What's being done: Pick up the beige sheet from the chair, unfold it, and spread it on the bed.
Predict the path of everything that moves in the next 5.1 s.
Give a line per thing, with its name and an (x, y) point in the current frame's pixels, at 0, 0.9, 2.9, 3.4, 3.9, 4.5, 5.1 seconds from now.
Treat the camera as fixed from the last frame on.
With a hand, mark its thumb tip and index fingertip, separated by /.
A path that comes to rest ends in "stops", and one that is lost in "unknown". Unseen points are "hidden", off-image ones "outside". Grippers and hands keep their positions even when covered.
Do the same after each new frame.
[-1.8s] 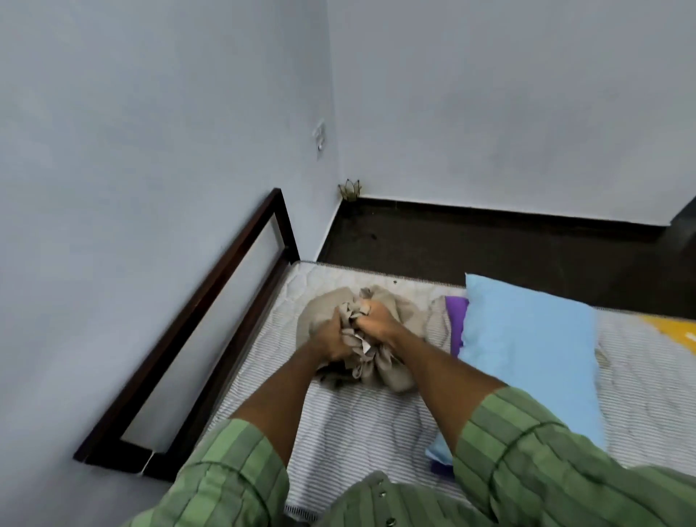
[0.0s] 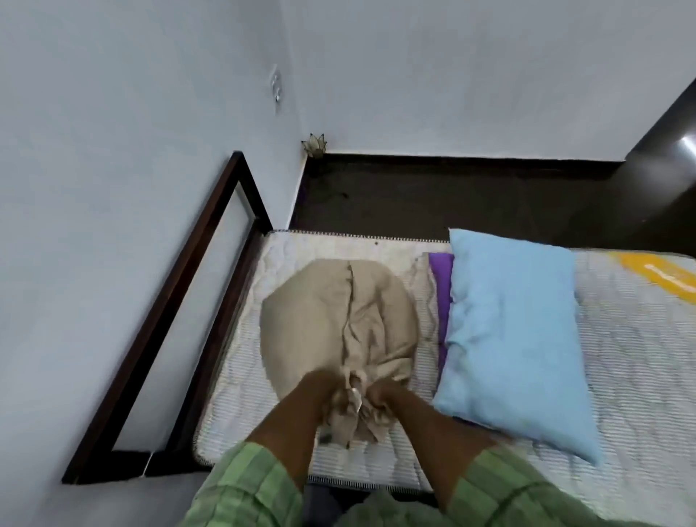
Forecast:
beige sheet: (341, 331) (348, 336) (335, 2) (309, 258) (330, 336) (321, 359) (319, 356)
right hand: (372, 392)/(375, 400) (354, 389)/(358, 374) (308, 75)/(345, 59) (315, 301)/(322, 318) (324, 404)/(329, 421) (310, 487)/(302, 477) (307, 463)/(307, 465)

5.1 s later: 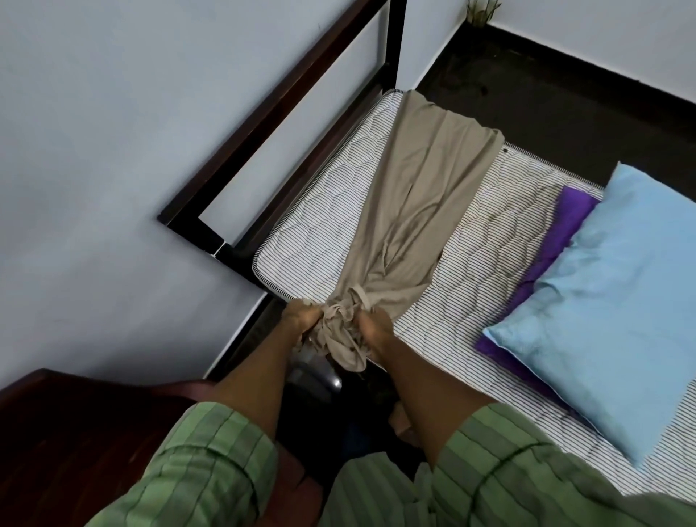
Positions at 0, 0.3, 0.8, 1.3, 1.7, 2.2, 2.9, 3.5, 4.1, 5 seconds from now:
beige sheet: (405, 228) (401, 235) (413, 224) (403, 220) (399, 222) (407, 221) (417, 221) (419, 225) (439, 242) (432, 238)
left hand: (325, 311)/(321, 316) (331, 326)/(322, 330) (370, 289)/(371, 288) (396, 196)/(397, 198) (384, 190)/(372, 181) (374, 203)/(373, 200) (425, 226)/(419, 224) (401, 208)/(399, 210) (392, 218)/(378, 220) (409, 221)/(416, 229)
right hand: (354, 314)/(351, 316) (362, 333)/(372, 326) (401, 301)/(406, 302) (403, 205)/(400, 212) (401, 208)/(405, 196) (438, 241)/(444, 240) (437, 224)/(444, 225) (452, 232)/(463, 214) (479, 274)/(486, 274) (441, 232)/(443, 231)

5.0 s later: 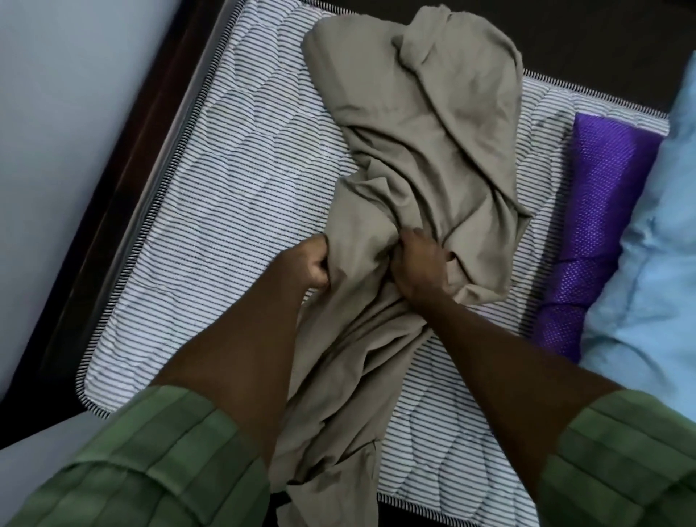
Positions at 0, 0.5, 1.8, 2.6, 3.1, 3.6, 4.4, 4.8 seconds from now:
beige sheet: (386, 261) (383, 273) (363, 258) (391, 257) (398, 260) (417, 268) (420, 286) (428, 278)
left hand: (340, 238)/(356, 249) (284, 218)/(290, 224) (312, 131)/(329, 132) (375, 120)/(374, 130) (377, 159)/(380, 159) (394, 159)/(393, 166) (432, 216)/(433, 229) (479, 188)/(479, 217)
right hand: (399, 247)/(402, 241) (436, 281)/(435, 276) (372, 153)/(395, 144) (433, 136)/(467, 128) (487, 135)/(477, 154) (518, 171)/(519, 200) (482, 194)/(472, 196) (521, 182)/(497, 178)

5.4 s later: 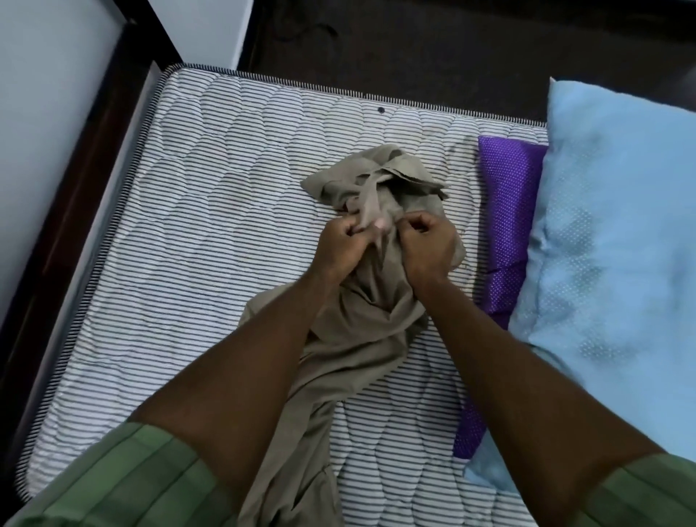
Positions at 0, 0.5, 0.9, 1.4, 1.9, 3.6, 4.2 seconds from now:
beige sheet: (353, 326) (301, 318) (288, 329) (285, 327) (277, 331) (301, 312) (309, 314)
left hand: (375, 214)/(368, 239) (203, 196)/(216, 185) (237, 279)/(247, 253) (248, 271)/(249, 266) (170, 262)/(181, 255) (77, 194)/(91, 194) (281, 246)/(276, 237)
right hand: (403, 221)/(399, 224) (308, 206)/(308, 181) (255, 231)/(267, 235) (276, 240)/(281, 228) (262, 249)/(267, 254) (405, 194)/(432, 179) (346, 226)/(346, 219)

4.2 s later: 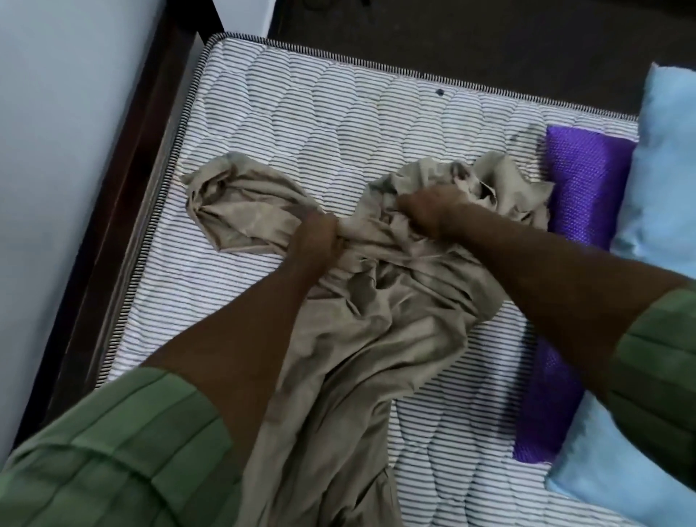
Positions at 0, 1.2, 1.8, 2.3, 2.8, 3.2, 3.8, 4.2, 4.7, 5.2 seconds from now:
beige sheet: (364, 310) (361, 311) (392, 318) (397, 329) (376, 352) (365, 378) (361, 358) (359, 362) (378, 369) (375, 345)
left hand: (338, 238)/(330, 228) (347, 235)/(347, 230) (390, 248)/(399, 197) (347, 239)/(336, 225) (364, 284)/(362, 239) (328, 332)/(322, 308) (288, 285)/(281, 289) (306, 312)/(261, 277) (293, 332)/(275, 319) (305, 304)/(269, 263)
right hand: (407, 219)/(405, 211) (405, 231)/(409, 226) (425, 264)/(418, 262) (493, 274)/(500, 271) (408, 272)/(419, 284) (411, 361)/(419, 346) (456, 353)/(465, 346) (413, 351)/(410, 345) (436, 316)/(443, 301) (437, 294)/(454, 276)

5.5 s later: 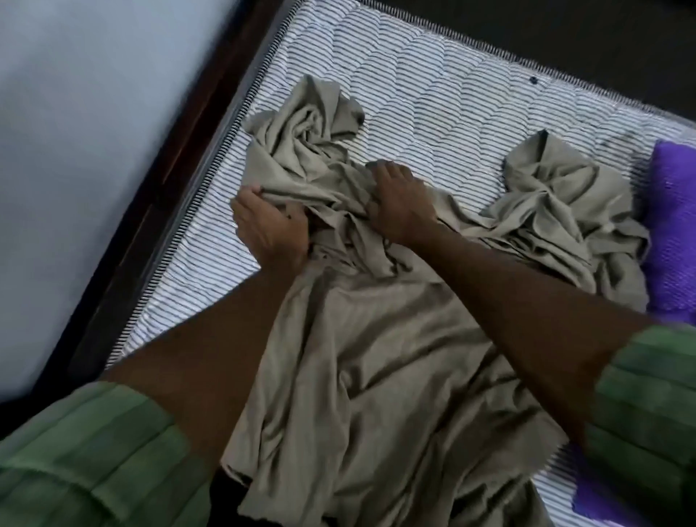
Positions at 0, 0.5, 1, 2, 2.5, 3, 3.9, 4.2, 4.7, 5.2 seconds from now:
beige sheet: (402, 321) (417, 290) (408, 288) (395, 213) (404, 227) (384, 236) (368, 250) (357, 282) (299, 320) (338, 314)
left hand: (289, 204)/(260, 193) (331, 149)/(312, 149) (328, 125)/(317, 127) (316, 114)/(340, 134) (259, 131)/(260, 137) (279, 180)/(272, 192) (254, 274)/(259, 289) (194, 296)/(175, 292) (61, 375)/(63, 352) (140, 403)/(118, 384)
right hand: (369, 207)/(371, 178) (518, 160)/(553, 148) (396, 151)/(411, 139) (330, 123)/(332, 130) (369, 174)/(396, 179) (302, 192)/(312, 190) (264, 230)/(283, 230) (246, 258)/(237, 221) (162, 319)/(138, 273) (317, 322)/(315, 298)

